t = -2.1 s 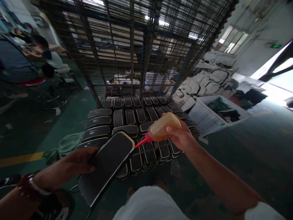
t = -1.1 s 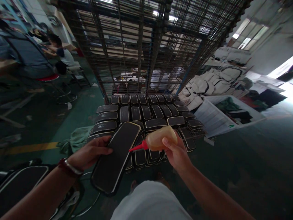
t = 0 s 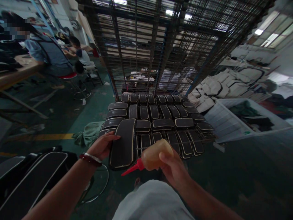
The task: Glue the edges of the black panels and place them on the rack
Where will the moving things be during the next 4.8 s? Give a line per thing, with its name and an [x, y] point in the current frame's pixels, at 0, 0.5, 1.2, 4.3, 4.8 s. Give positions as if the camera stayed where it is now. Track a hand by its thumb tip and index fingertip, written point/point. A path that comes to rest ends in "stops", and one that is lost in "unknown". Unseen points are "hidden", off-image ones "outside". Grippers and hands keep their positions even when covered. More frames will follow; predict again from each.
glue squeeze bottle with red nozzle: [153, 156] [156, 127] [167, 140] hidden hidden
black panel with white edging: [123, 144] [134, 149] [143, 147] hidden hidden
black panel with white edging: hidden hidden hidden [42, 175] [38, 180]
left hand: [123, 139]/[123, 132] [132, 148]/[134, 139] [139, 149]/[139, 142] [55, 176]/[44, 174] [38, 193]/[24, 182]
right hand: [161, 152]/[159, 144] [158, 127]/[162, 122] [172, 135]/[169, 134] unknown

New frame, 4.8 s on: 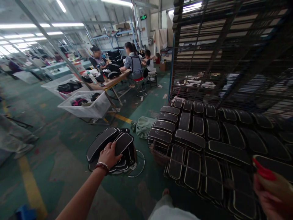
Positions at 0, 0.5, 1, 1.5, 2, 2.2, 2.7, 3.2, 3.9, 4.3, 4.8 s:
black panel with white edging: [121, 145] [132, 156] [200, 180] [249, 212] [250, 210] [242, 202] [248, 188] [246, 189] [236, 186] [223, 174] [206, 155]
left hand: [120, 153]/[116, 142] [133, 154]/[131, 143] [201, 168]/[196, 163] [251, 191]/[244, 183] [250, 189]/[244, 178] [243, 181]/[236, 170] [258, 178]/[234, 162] [256, 179]/[230, 158] [242, 174]/[229, 158] [222, 159]/[221, 152] [202, 149]/[203, 143]

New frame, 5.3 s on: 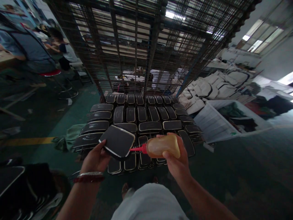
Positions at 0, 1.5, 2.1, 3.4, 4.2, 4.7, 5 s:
glue squeeze bottle with red nozzle: [160, 147] [139, 155] [150, 152] [180, 125] [174, 133] [166, 147] [163, 156]
black panel with white edging: [117, 142] [126, 134] [133, 139] [124, 154] [127, 156] [126, 159] [124, 158]
left hand: [109, 143]/[110, 135] [126, 141]/[128, 138] [112, 158]/[113, 149] [114, 151]/[124, 133] [123, 153]/[130, 144] [126, 152]/[129, 144] [125, 151]/[128, 142]
right hand: [164, 152]/[169, 135] [149, 149]/[143, 146] [159, 144]/[150, 140] [184, 125]/[183, 115] [179, 133]/[179, 127] [171, 148]/[171, 138] [168, 160]/[168, 142]

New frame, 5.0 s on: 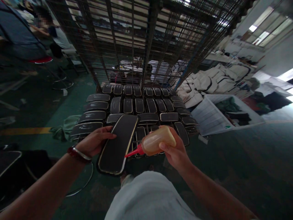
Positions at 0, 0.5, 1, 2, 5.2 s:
glue squeeze bottle with red nozzle: [155, 142] [154, 143] [153, 126] [176, 127] [151, 136]
black panel with white edging: [118, 144] [113, 139] [122, 136] [139, 131] hidden
black panel with white edging: [7, 163] [7, 163] [7, 163] hidden outside
left hand: [118, 138]/[123, 130] [111, 135]/[115, 128] [117, 136]/[119, 128] [137, 134]/[136, 126] outside
right hand: [159, 144]/[161, 129] [159, 148]/[161, 130] [159, 122]/[157, 123] [183, 124]/[178, 124] [152, 138]/[152, 130]

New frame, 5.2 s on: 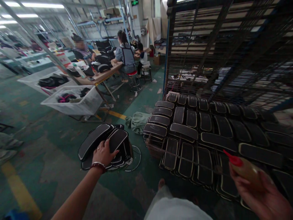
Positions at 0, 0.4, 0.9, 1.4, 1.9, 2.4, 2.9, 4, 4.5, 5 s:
glue squeeze bottle with red nozzle: [247, 172] [245, 174] [286, 170] outside outside outside outside outside outside outside
black panel with white edging: [115, 141] [119, 141] [187, 172] [250, 203] [249, 203] [245, 195] [247, 180] [227, 169] [217, 156] [204, 150]
left hand: [116, 149]/[108, 140] [121, 150]/[112, 138] [192, 161]/[185, 158] [253, 184]/[236, 178] [251, 184]/[238, 174] [242, 178]/[234, 168] [250, 174]/[231, 160] [223, 159]/[226, 155] [213, 148]/[216, 143] [200, 147]/[197, 139]
right hand: [252, 177]/[246, 164] [253, 177]/[246, 166] outside/[291, 163] outside outside outside outside outside outside outside

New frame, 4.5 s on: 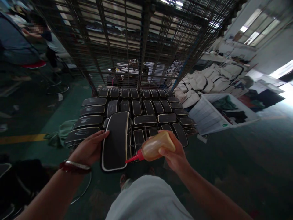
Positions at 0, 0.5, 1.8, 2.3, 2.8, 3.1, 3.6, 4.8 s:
glue squeeze bottle with red nozzle: [155, 147] [162, 135] [156, 141] [136, 148] [146, 144] [144, 151] [171, 125] [167, 125]
black panel with white edging: [116, 141] [115, 139] [113, 134] [127, 130] [128, 137] [127, 144] [116, 150] [116, 156]
left hand: [112, 135]/[114, 130] [107, 139]/[109, 132] [105, 139]/[104, 132] [131, 136]/[137, 135] [116, 154]/[115, 147] [119, 134]/[122, 129] [108, 147]/[116, 127] [112, 151]/[119, 129]
right hand: [159, 150]/[160, 133] [166, 138]/[169, 125] [162, 140]/[161, 132] [145, 143]/[138, 140] [155, 137]/[145, 136] [149, 143]/[143, 141] [180, 122]/[172, 113] [171, 124]/[172, 118]

